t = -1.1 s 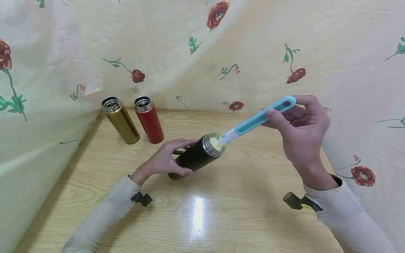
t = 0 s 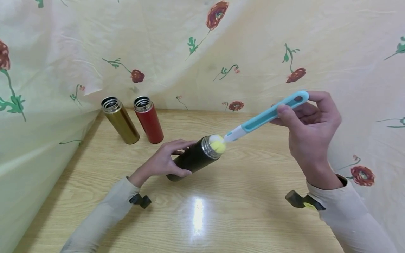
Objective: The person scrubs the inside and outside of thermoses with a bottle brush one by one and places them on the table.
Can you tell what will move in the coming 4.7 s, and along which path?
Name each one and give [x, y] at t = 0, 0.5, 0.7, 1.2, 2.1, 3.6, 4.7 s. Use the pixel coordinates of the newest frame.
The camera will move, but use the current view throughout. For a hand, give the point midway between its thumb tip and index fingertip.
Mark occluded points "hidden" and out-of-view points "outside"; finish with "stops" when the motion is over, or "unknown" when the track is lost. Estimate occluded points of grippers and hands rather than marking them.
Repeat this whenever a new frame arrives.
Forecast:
bottle brush with blue handle and yellow sponge: [243, 129] [226, 140] [223, 141] [222, 141] [225, 140] [238, 136] [218, 145]
right hand: [292, 103] [270, 114] [261, 118] [252, 125] [265, 118] [286, 113] [248, 131]

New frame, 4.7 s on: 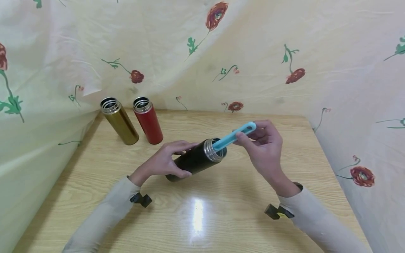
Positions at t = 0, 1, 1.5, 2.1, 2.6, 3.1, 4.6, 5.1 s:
bottle brush with blue handle and yellow sponge: [218, 145] [218, 147] [220, 148] [232, 141] [227, 144] [220, 145] [221, 146] [230, 141]
right hand: [248, 131] [246, 134] [260, 127] [277, 118] [269, 122] [253, 130] [260, 125] [274, 118]

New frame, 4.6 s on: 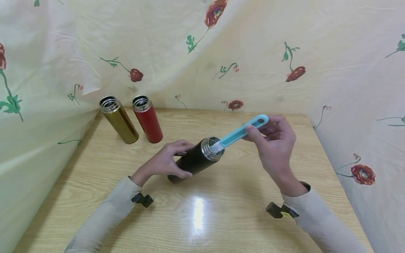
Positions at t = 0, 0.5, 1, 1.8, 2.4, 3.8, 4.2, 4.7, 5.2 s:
black thermos: [196, 160] [194, 160] [195, 159] [196, 160] [194, 160] [190, 160] [187, 161] stops
bottle brush with blue handle and yellow sponge: [220, 145] [229, 140] [228, 141] [219, 145] [219, 146] [230, 140] [236, 136] [241, 133] [249, 129]
left hand: [201, 161] [200, 161] [201, 161] [202, 160] [200, 161] [195, 161] stops
right hand: [259, 124] [273, 118] [271, 119] [248, 131] [257, 126] [277, 117] [286, 112] [294, 107] [305, 103]

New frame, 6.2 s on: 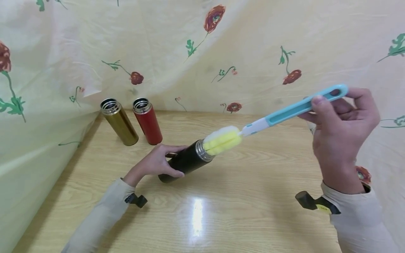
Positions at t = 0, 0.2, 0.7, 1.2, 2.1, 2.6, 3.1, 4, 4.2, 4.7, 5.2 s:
black thermos: [187, 161] [182, 159] [184, 155] [188, 154] [192, 154] [192, 155] [191, 150] [189, 147] [190, 148] stops
bottle brush with blue handle and yellow sponge: [266, 122] [288, 112] [284, 111] [285, 104] [250, 103] [242, 109] [239, 123] [236, 167] [237, 171] [238, 166] [244, 146]
left hand: [193, 160] [188, 160] [190, 156] [194, 151] [193, 149] [193, 148] [191, 143] [190, 140] [191, 140] [194, 141] [193, 143]
right hand: [334, 94] [365, 83] [360, 86] [357, 87] [305, 93] [291, 102] [286, 113] [277, 148] [278, 152] [282, 145] [289, 132]

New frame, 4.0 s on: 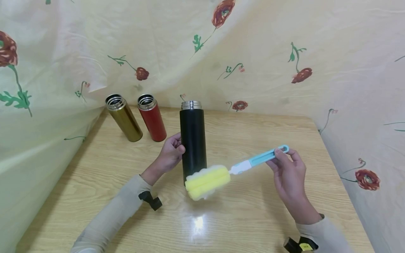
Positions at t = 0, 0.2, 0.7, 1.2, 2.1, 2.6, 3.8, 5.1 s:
black thermos: [194, 146] [194, 146] [197, 148] [195, 149] [200, 155] [200, 158] [203, 158] [198, 154]
bottle brush with blue handle and yellow sponge: [241, 167] [242, 172] [243, 167] [250, 147] [250, 125] [248, 127] [260, 111] [245, 137]
left hand: [195, 139] [196, 139] [199, 140] [198, 142] [206, 144] [205, 150] [206, 150] [201, 144]
right hand: [285, 150] [286, 153] [290, 146] [298, 133] [297, 119] [294, 120] [312, 107] [290, 130]

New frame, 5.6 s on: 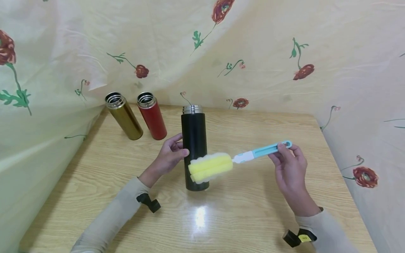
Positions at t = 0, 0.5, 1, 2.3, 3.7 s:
bottle brush with blue handle and yellow sponge: [244, 157] [245, 170] [245, 160] [250, 112] [247, 157]
right hand: [288, 144] [290, 151] [293, 144] [300, 110] [291, 144]

